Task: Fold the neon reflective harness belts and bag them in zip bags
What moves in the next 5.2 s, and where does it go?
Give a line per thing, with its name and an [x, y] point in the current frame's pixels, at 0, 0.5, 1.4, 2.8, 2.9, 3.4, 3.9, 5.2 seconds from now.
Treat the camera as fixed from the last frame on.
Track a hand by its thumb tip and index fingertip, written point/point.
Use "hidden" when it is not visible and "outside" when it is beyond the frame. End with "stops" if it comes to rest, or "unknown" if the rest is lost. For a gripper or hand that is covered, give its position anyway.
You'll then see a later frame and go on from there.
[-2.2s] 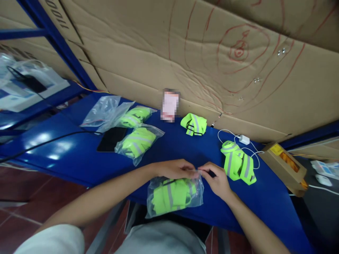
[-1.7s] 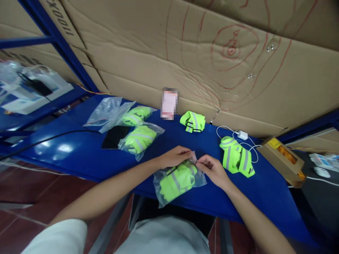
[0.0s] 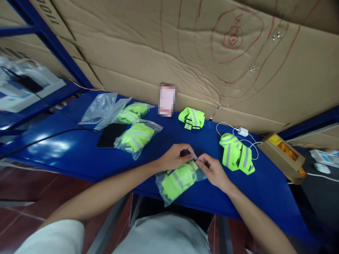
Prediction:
clear zip bag with neon harness: [179, 180] [179, 176] [179, 173] [197, 147] [200, 147] [214, 135] [214, 132] [214, 132]
neon reflective harness belt with black buckle: [192, 118] [192, 118] [192, 118] [192, 118] [192, 118] [192, 118] [192, 118] [198, 120]
left hand: [195, 156]/[194, 157] [194, 151]/[192, 153] [193, 145]/[190, 148] [195, 153]/[196, 140] [195, 153]/[199, 139] [194, 153]/[200, 142] [197, 158]/[201, 151] [196, 130]/[199, 114]
right hand: [197, 161]/[199, 166] [197, 160]/[203, 166] [201, 159]/[206, 167] [202, 156]/[201, 162] [197, 163]/[197, 160] [222, 142]/[220, 146] [206, 151]/[214, 137] [198, 160]/[195, 155]

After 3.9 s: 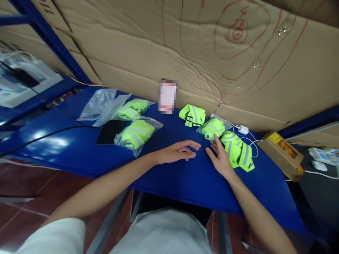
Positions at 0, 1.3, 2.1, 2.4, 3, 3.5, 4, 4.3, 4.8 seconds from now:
neon reflective harness belt with black buckle: [192, 115] [200, 118] [191, 143] [189, 150] [198, 148] [194, 167] [185, 165] [185, 161] [183, 169]
left hand: [198, 155]/[202, 148] [196, 128]/[200, 111] [191, 137]/[190, 134] [193, 142]/[192, 138] [187, 129]/[188, 138] [189, 170]/[207, 149] [193, 153]/[194, 146] [194, 146]/[194, 140] [194, 148]/[193, 138]
right hand: [207, 148]/[214, 135] [199, 157]/[195, 152] [204, 154]/[209, 146] [204, 158]/[204, 146] [207, 153]/[207, 145] [201, 164]/[195, 160] [213, 142]/[196, 152] [211, 147]/[208, 138] [196, 164]/[203, 142]

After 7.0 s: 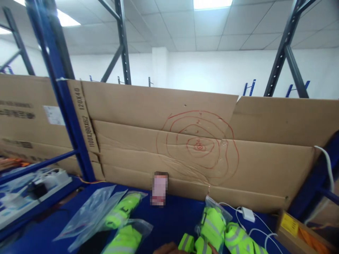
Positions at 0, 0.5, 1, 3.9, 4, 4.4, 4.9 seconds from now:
neon reflective harness belt with black buckle: hidden hidden outside [185, 228] [188, 224] stops

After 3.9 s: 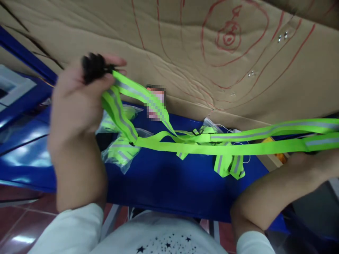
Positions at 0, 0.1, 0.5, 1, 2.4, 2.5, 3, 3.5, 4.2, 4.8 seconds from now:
neon reflective harness belt with black buckle: [185, 143] [190, 140] [186, 140] [187, 140] [189, 136] [188, 137] [187, 139] [184, 160] [179, 177] [181, 178]
left hand: [123, 80]/[122, 59] [146, 91]/[152, 78] [173, 129]/[192, 112] [174, 127]/[192, 106] [190, 154]/[197, 101] [187, 160]/[198, 105] [192, 140]/[191, 141] [196, 160]/[195, 150] [187, 165]/[189, 156] [192, 166]/[196, 159]

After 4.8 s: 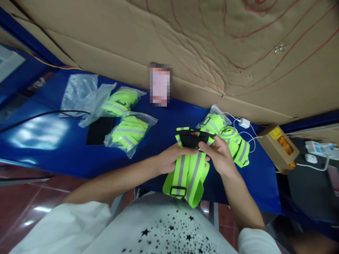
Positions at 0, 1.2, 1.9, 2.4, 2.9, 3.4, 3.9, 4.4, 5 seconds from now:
neon reflective harness belt with black buckle: [189, 164] [188, 171] [188, 172] [187, 173] [193, 162] [190, 159] [194, 158] [199, 159] [201, 154]
left hand: [201, 153]/[204, 147] [192, 133]/[205, 150] [196, 156]/[199, 152] [200, 160]/[204, 156] [189, 152]/[204, 155] [193, 156]/[196, 152] [193, 161]/[204, 159] [198, 170]/[202, 177] [198, 165]/[198, 164]
right hand: [199, 142]/[197, 132] [203, 147]/[194, 139] [198, 150]/[192, 146] [192, 153]/[189, 144] [205, 159]/[199, 144] [205, 150]/[206, 128] [200, 147]/[198, 150] unknown

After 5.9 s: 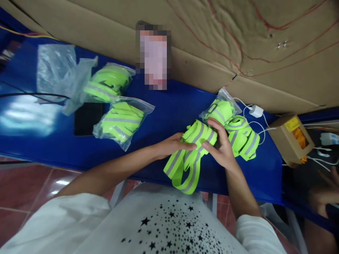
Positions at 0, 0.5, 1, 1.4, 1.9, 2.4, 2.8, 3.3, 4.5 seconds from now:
neon reflective harness belt with black buckle: [192, 151] [195, 152] [195, 152] [195, 150] [198, 149] [192, 145] [192, 144] [196, 146] [197, 140]
left hand: [199, 147]/[200, 145] [196, 144]/[203, 142] [189, 146]/[207, 140] [201, 158]/[205, 147] [188, 137]/[201, 130] [190, 154]/[195, 128] [194, 157]/[202, 130] [192, 154]/[211, 144] [196, 149]/[201, 131]
right hand: [202, 147]/[206, 123] [199, 144]/[203, 127] [201, 148]/[205, 132] [200, 147]/[203, 131] [201, 147]/[196, 141] [197, 143]/[200, 123] [193, 148]/[188, 139] [205, 142]/[198, 134] [196, 147]/[198, 131]

